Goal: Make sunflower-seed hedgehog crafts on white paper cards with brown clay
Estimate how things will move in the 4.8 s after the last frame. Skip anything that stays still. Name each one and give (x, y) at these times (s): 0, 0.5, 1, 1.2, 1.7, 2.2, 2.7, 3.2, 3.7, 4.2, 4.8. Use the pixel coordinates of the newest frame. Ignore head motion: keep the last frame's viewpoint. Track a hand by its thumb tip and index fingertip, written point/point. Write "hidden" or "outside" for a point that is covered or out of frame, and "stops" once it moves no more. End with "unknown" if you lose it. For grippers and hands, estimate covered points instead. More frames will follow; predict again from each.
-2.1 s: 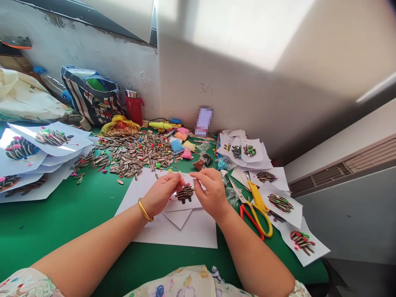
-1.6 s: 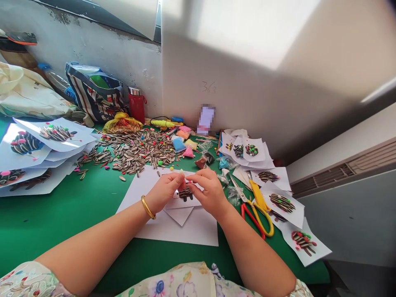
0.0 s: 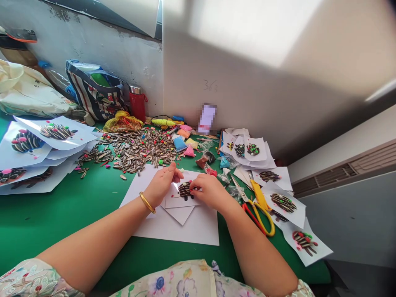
white card with seed hedgehog: (184, 191) (184, 191) (187, 191) (187, 190) (184, 190) (184, 185) (192, 165) (253, 145) (258, 147) stops
small white paper card: (181, 214) (181, 214) (181, 214) (181, 214) (181, 214) (181, 214) (181, 214) (181, 214) (181, 214) (181, 214) (189, 193)
left hand: (177, 161)/(183, 178) (180, 164)/(179, 172) (173, 182)/(172, 178) (173, 183)/(172, 179) (173, 179)/(174, 177) (175, 172)/(172, 175) (169, 153)/(169, 159) (172, 155)/(173, 161) (173, 157)/(175, 161) (175, 159)/(174, 164) (196, 214)/(193, 193)
right hand: (192, 192)/(190, 191) (210, 172)/(205, 174) (203, 180)/(201, 179) (203, 180)/(201, 178) (202, 177)/(200, 180) (202, 171)/(199, 175) (207, 167)/(207, 167) (252, 155)/(254, 156) (252, 155)/(256, 155) (238, 158)/(238, 156) (212, 174)/(206, 175)

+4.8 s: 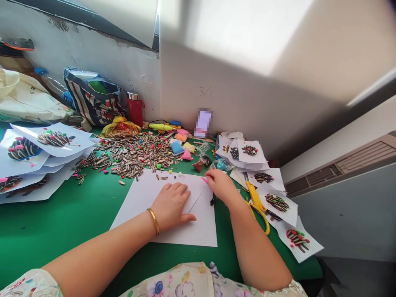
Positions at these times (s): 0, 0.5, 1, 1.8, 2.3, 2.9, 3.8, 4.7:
small white paper card: (187, 196) (188, 191) (189, 194) (179, 192) (169, 195) stops
black pen: (213, 200) (212, 196) (216, 182) (190, 176) (188, 189) (257, 175) (180, 196) (176, 200)
pink sculpting stick: (205, 180) (205, 180) (212, 181) (201, 182) (194, 183) stops
left hand: (194, 217)/(191, 196) (180, 203)/(193, 202) (185, 214)/(193, 201) (170, 209)/(176, 190) (170, 209)/(176, 190) (170, 208)/(176, 190) (166, 196)/(173, 191) (166, 193)/(173, 190)
right hand: (209, 177)/(204, 178) (221, 193)/(215, 192) (217, 188)/(211, 181) (194, 175)/(188, 174) (193, 193)/(187, 191) (251, 168)/(249, 166) (176, 197)/(175, 196) (172, 201)/(171, 204)

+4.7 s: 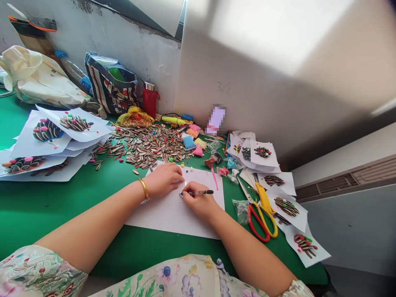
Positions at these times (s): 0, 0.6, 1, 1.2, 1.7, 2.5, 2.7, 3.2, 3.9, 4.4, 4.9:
black pen: (198, 192) (203, 190) (199, 193) (198, 193) (205, 188) (201, 188) (201, 188) (204, 187) (205, 187) (201, 188) (205, 182)
right hand: (185, 194)/(183, 196) (189, 189)/(187, 191) (185, 193)/(183, 195) (185, 194)/(183, 196) (193, 189)/(192, 191) (189, 188)/(186, 189) (189, 187)/(186, 188) (191, 186)/(189, 188) (193, 189)/(191, 191) (189, 188)/(185, 189) (193, 181)/(190, 181)

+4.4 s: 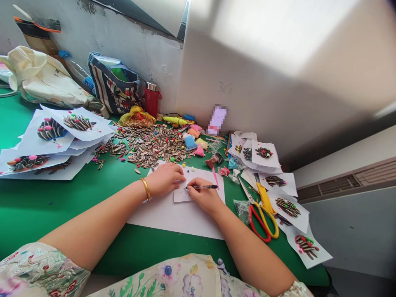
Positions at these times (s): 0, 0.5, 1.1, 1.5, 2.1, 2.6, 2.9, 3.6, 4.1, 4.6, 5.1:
black pen: (202, 187) (207, 182) (215, 181) (211, 190) (210, 188) (216, 182) stops
right hand: (190, 188)/(187, 188) (194, 181)/(192, 181) (206, 183)/(204, 185) (197, 191)/(196, 192) (198, 189)/(196, 192) (208, 183)/(206, 185) stops

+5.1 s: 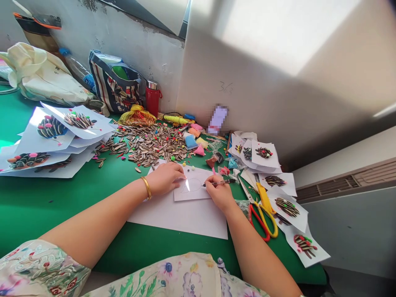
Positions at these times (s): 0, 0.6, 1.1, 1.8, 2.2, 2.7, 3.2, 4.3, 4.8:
black pen: (217, 183) (216, 182) (216, 185) (212, 188) (206, 189) (205, 189) (205, 188) (205, 189) (213, 187)
left hand: (179, 185)/(186, 181) (179, 184)/(186, 181) (179, 185)/(186, 181) (179, 185)/(186, 181) (179, 184)/(186, 181) (179, 184)/(186, 181) (179, 184)/(186, 181) (179, 184)/(186, 181) (182, 201)/(188, 180)
right hand: (208, 183)/(206, 186) (208, 182)/(207, 184) (204, 185)/(203, 188) (199, 189)/(197, 191) (194, 188)/(191, 190) (193, 187)/(190, 189) (193, 187)/(190, 188) (192, 189)/(189, 191) (201, 187)/(199, 190)

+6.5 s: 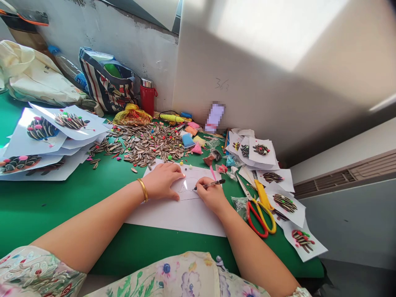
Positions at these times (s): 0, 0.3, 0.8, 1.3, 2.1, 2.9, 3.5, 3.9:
small white paper card: (189, 183) (189, 183) (189, 183) (189, 183) (189, 183) (189, 183) (189, 183) (201, 184)
black pen: (210, 185) (215, 183) (213, 183) (213, 183) (214, 182) (214, 183) (214, 185) (212, 172)
right hand: (198, 186)/(197, 189) (204, 184)/(202, 186) (202, 184)/(200, 187) (203, 185)/(200, 188) (204, 183)/(202, 186) (204, 185)/(201, 187) (212, 179)/(203, 172) (215, 181)/(205, 178)

